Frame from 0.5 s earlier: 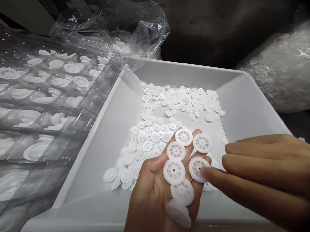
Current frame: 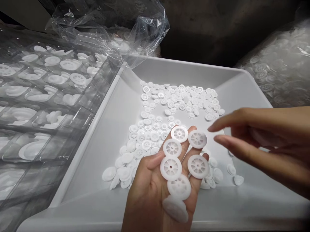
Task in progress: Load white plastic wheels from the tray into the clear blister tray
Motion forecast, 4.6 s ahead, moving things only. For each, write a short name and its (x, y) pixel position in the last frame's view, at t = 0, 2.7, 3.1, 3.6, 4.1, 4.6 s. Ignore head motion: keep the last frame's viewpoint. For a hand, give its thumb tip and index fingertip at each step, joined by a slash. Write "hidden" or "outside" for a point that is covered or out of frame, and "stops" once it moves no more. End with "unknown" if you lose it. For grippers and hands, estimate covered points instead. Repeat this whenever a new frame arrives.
handful of white plastic wheels: (178, 170) (183, 176) (182, 174) (179, 171) (177, 172) (176, 170)
white plastic wheel: (171, 168) (180, 169) (200, 139) (193, 141) (192, 141) (190, 139)
left hand: (167, 143)/(175, 129) (169, 144)/(185, 130) (165, 144)/(182, 130) (163, 150)/(178, 129) (162, 145)/(177, 123) (159, 143)/(175, 124)
right hand: (215, 144)/(212, 140) (213, 185)/(183, 173) (224, 147)/(202, 139) (220, 160)/(202, 154) (219, 166)/(204, 163) (214, 159)/(209, 187)

